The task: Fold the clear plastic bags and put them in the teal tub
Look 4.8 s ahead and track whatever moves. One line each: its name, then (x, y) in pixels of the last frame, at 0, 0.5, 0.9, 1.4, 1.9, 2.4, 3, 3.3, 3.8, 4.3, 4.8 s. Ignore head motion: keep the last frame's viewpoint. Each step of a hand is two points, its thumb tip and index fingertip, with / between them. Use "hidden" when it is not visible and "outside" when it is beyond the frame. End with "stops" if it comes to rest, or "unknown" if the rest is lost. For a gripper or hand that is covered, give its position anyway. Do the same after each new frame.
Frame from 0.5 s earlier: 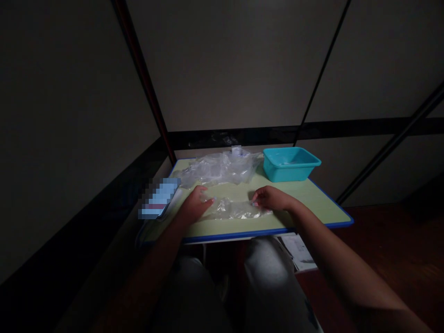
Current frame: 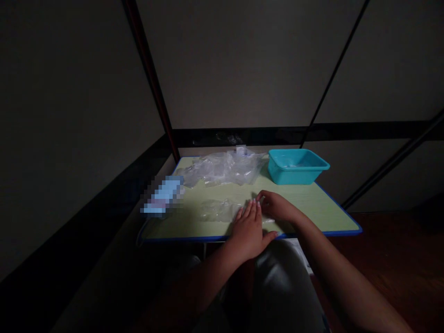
small clear plastic bag: (234, 211) (232, 212) (237, 212) (227, 212) (240, 210) (236, 212) (247, 215) (243, 216) stops
left hand: (278, 235)/(261, 204) (272, 253)/(260, 207) (234, 248)/(222, 207) (262, 235)/(251, 206) (241, 223)/(229, 203) (219, 219)/(208, 203) (245, 225)/(243, 206) (229, 208)/(229, 194) (228, 204)/(227, 202) (227, 203)/(225, 203) (223, 203)/(224, 206)
right hand: (260, 206)/(257, 201) (256, 223)/(252, 203) (253, 224)/(251, 203) (255, 225)/(251, 205) (252, 226)/(251, 203) unknown

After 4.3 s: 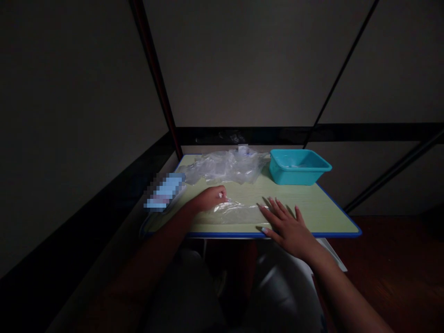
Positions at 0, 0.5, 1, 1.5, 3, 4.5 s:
left hand: (227, 200)/(225, 201) (223, 200)/(223, 203) (219, 219)/(222, 212) (235, 228)/(236, 208) (234, 226)/(231, 204) unknown
right hand: (263, 229)/(260, 206) (237, 237)/(231, 210) (237, 232)/(232, 207) (235, 233)/(232, 209) (259, 210)/(268, 206) (268, 204)/(270, 207)

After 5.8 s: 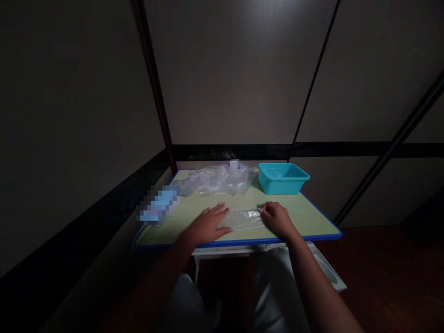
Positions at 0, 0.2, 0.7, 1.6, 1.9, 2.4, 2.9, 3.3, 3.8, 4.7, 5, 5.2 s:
small clear plastic bag: (239, 219) (241, 219) (247, 221) (245, 213) (244, 212) (223, 221) (216, 228) (214, 225) (221, 228) (222, 230) (220, 227) (220, 226)
left hand: (231, 231)/(231, 211) (232, 234)/(235, 214) (237, 246)/(245, 226) (237, 249)/(246, 225) (236, 247)/(244, 225) (213, 241)/(217, 219) (211, 240)/(215, 224) (213, 238)/(210, 212) (213, 231)/(220, 227) (218, 239)/(223, 227) (216, 235)/(222, 224) (215, 236)/(221, 223)
right hand: (262, 210)/(264, 213) (264, 208)/(266, 212) (266, 206)/(269, 211) (249, 213)/(247, 201) (241, 218)/(244, 201) (246, 225)/(233, 206) (242, 228)/(220, 220) (239, 231)/(218, 225) (241, 229)/(222, 218) (243, 229)/(224, 218) (240, 229)/(223, 218) (240, 230)/(221, 221)

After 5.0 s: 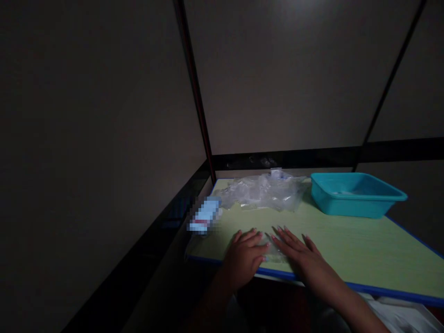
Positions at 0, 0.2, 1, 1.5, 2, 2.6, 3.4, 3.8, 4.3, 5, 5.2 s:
left hand: (266, 260)/(273, 248) (265, 260)/(271, 246) (262, 256)/(269, 251) (259, 254)/(261, 236) (260, 255)/(265, 247) (257, 253)/(261, 236) (254, 248)/(257, 231) (254, 249)/(257, 230) (255, 249)/(256, 229) (243, 245)/(246, 233) (254, 261)/(256, 244)
right hand: (296, 257)/(272, 239) (295, 259)/(270, 243) (301, 259)/(276, 235) (298, 261)/(271, 245) (299, 264)/(270, 250) (283, 263)/(272, 261) (286, 272)/(267, 258) (291, 269)/(283, 267) (287, 274)/(269, 254) (282, 275)/(266, 261) (283, 276)/(265, 264)

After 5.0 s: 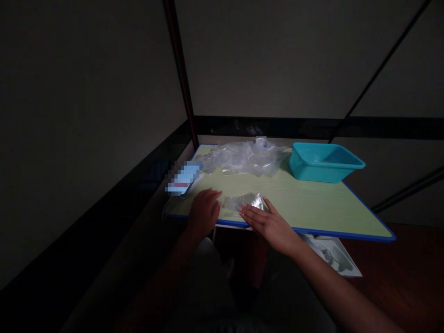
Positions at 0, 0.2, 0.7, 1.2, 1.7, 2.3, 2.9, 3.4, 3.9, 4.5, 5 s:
left hand: (220, 203)/(224, 193) (229, 216)/(232, 202) (226, 213)/(233, 203) (228, 209)/(234, 203) (228, 210)/(237, 200) (239, 215)/(243, 198) (234, 212)/(243, 201) (232, 215)/(240, 207) (229, 217)/(235, 202) (270, 227)/(267, 199) (270, 224)/(258, 196)
right hand: (251, 225)/(239, 215) (252, 225)/(238, 218) (251, 227)/(237, 221) (251, 228)/(235, 219) (249, 228)/(241, 210) (251, 225)/(250, 204) (247, 220)/(244, 200) (246, 223)/(241, 203) (261, 225)/(241, 216) (257, 232)/(246, 209) (255, 233)/(250, 201)

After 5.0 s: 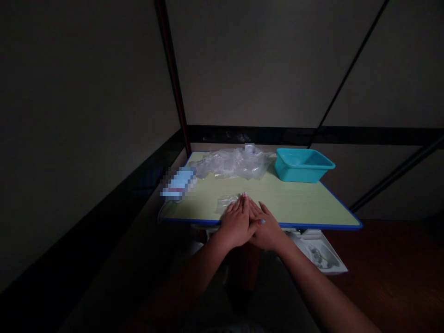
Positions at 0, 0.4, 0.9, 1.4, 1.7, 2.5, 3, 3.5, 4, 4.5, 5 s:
small clear plastic bag: (232, 205) (236, 207) (235, 204) (237, 206) (237, 206) (242, 207) (242, 201) (251, 204) (257, 206) (256, 204) (257, 201)
left hand: (260, 221)/(248, 197) (240, 215)/(230, 198) (256, 217)/(257, 200) (233, 207)/(231, 193) (235, 210)/(233, 193) (233, 220)/(235, 199) (234, 208)/(236, 199) (240, 199)/(242, 189) (246, 211)/(251, 201) stops
right hand: (247, 231)/(242, 202) (242, 232)/(244, 202) (243, 230)/(240, 204) (242, 230)/(244, 202) (242, 230)/(244, 203) (266, 227)/(256, 216) (258, 203)/(248, 199) (266, 200)/(263, 201) (278, 222)/(270, 217) (273, 217)/(263, 212) (275, 208)/(269, 206)

